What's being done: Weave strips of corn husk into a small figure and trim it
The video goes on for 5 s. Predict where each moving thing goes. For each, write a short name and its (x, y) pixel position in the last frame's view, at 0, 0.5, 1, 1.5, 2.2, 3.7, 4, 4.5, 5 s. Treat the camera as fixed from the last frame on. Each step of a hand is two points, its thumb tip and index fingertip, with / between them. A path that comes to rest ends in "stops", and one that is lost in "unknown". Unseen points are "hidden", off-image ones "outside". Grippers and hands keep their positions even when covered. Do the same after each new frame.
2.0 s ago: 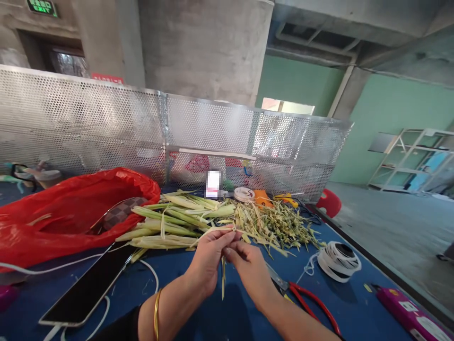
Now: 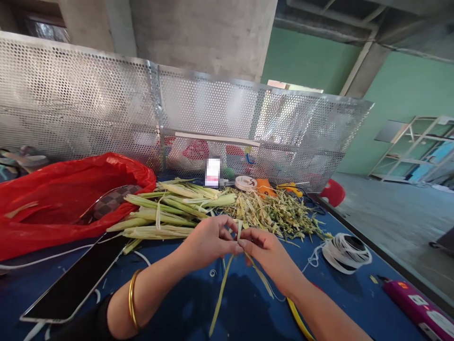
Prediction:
woven corn husk strips: (238, 239) (244, 229) (239, 234) (240, 238) (227, 232) (246, 237) (247, 235) (238, 232) (249, 235)
left hand: (242, 249)/(239, 238) (236, 219)/(233, 233) (240, 225)/(240, 229) (243, 236)/(243, 239) (234, 225)/(235, 231) (248, 234)/(249, 236) (249, 244)/(253, 240) (241, 228)/(237, 225) (250, 245)/(254, 245)
right hand: (238, 240)/(238, 247) (249, 227)/(252, 238) (242, 237)/(245, 245) (245, 243)/(244, 243) (235, 272)/(226, 263) (249, 230)/(250, 238) (249, 229)/(251, 239) (240, 244)/(232, 247) (253, 232)/(253, 241)

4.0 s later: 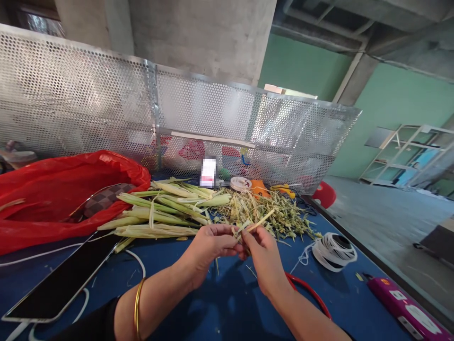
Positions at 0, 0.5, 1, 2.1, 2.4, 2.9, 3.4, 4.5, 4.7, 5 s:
woven corn husk strips: (240, 233) (231, 230) (242, 233) (230, 231) (236, 229) (238, 234) (233, 229) (241, 239) (244, 245) (245, 260)
left hand: (241, 242)/(245, 238) (234, 226)/(230, 223) (242, 243)/(246, 243) (232, 225)/(230, 226) (236, 230)/(231, 230) (236, 234)/(232, 231) (234, 229)/(228, 230) (236, 251)/(240, 255) (235, 258)/(241, 262) (242, 279)/(244, 284)
right hand: (242, 228)/(244, 237) (233, 242)/(225, 245) (246, 231)/(246, 239) (233, 239)/(232, 252) (248, 225)/(246, 228) (250, 226)/(246, 229) (249, 236)/(253, 246) (242, 236)/(243, 245) (247, 233)/(251, 245) (252, 225)/(254, 237)

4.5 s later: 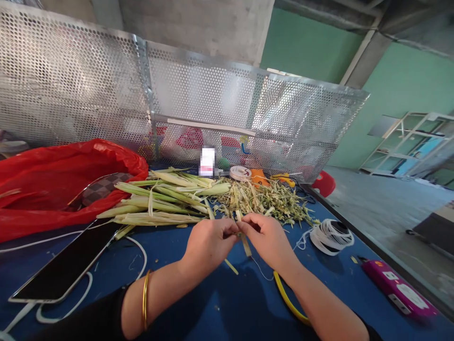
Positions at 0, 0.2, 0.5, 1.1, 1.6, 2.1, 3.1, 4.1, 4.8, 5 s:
woven corn husk strips: (239, 225) (242, 231) (243, 245) (243, 241) (240, 228) (241, 229) (228, 216) (233, 217) stops
left hand: (235, 237)/(238, 240) (234, 243)/(239, 247) (240, 262)/(242, 267) (253, 255)/(247, 266) (246, 229)/(242, 242) (245, 229)/(242, 241) (231, 206)/(228, 219) (233, 214)/(234, 221) (235, 215)/(233, 222) (233, 212)/(233, 218)
right hand: (241, 223)/(241, 231) (245, 219)/(249, 231) (250, 212)/(252, 223) (251, 207)/(248, 213) (245, 210)/(246, 222) (248, 208)/(251, 219) (217, 242)/(224, 258) (226, 244)/(225, 257) (242, 228)/(244, 242) (242, 231)/(243, 245)

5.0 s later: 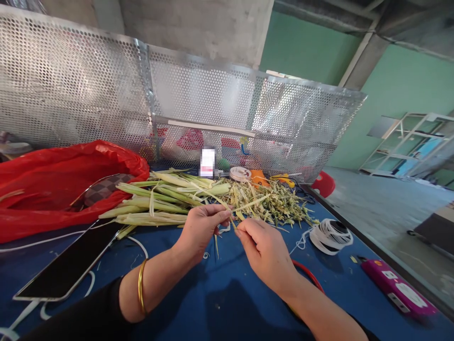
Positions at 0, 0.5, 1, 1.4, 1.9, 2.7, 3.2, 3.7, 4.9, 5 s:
woven corn husk strips: (233, 214) (238, 225) (241, 234) (245, 241) (237, 230) (236, 228) (237, 231) (242, 238) (235, 216) (235, 216)
left hand: (233, 212)/(233, 217) (246, 233)/(245, 245) (252, 242)/(251, 249) (251, 251)/(249, 259) (243, 221)/(240, 236) (244, 231)/(239, 238) (245, 244)/(243, 254) (247, 234)/(243, 245) (238, 217)/(237, 211) (237, 216)/(237, 210)
right hand: (241, 230)/(243, 244) (238, 224)/(238, 228) (239, 224)/(243, 230) (241, 221)/(245, 229) (246, 233)/(245, 236) (248, 220)/(249, 228) (235, 229)/(238, 234) (246, 219)/(245, 221) (236, 238)/(234, 247) (243, 231)/(241, 228)

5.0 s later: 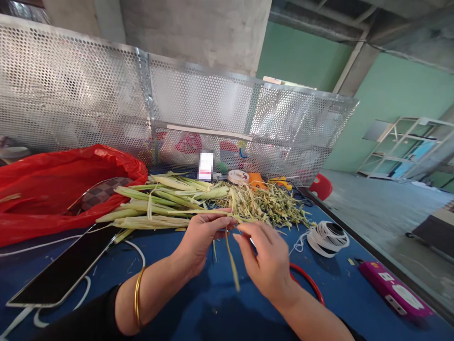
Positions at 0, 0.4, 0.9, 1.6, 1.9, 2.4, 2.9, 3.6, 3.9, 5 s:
woven corn husk strips: (233, 219) (236, 221) (237, 221) (234, 221) (234, 220) (243, 234) (227, 229) (220, 237) stops
left hand: (234, 219)/(234, 213) (238, 223)/(237, 225) (238, 223)/(234, 227) (236, 220)/(233, 225) (237, 217)/(237, 223) (247, 238)/(243, 241) (227, 222)/(224, 227) (225, 239)/(225, 241) (225, 244)/(227, 240) (218, 238)/(220, 237)
right hand: (241, 233)/(238, 230) (240, 229)/(241, 242) (244, 233)/(247, 249) (238, 236)/(242, 252) (242, 223)/(242, 239) (246, 221)/(248, 230) (233, 233)/(238, 244) (225, 242)/(220, 244) (223, 245)/(224, 254) (224, 247)/(225, 256)

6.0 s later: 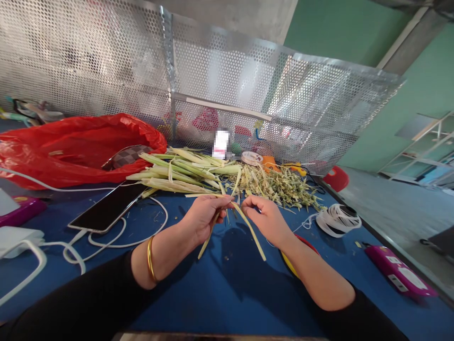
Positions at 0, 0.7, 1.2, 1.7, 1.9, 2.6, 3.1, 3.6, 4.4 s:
woven corn husk strips: (233, 202) (231, 198) (231, 199) (233, 199) (232, 194) (240, 203) (232, 195) (235, 195) (239, 210)
right hand: (244, 208)/(245, 215) (249, 199)/(247, 208) (240, 208)/(242, 213) (245, 204)/(244, 207) (251, 196)/(248, 199) (247, 199)/(246, 207) (242, 205)/(243, 203) (253, 205)/(244, 195) (266, 187)/(279, 169)

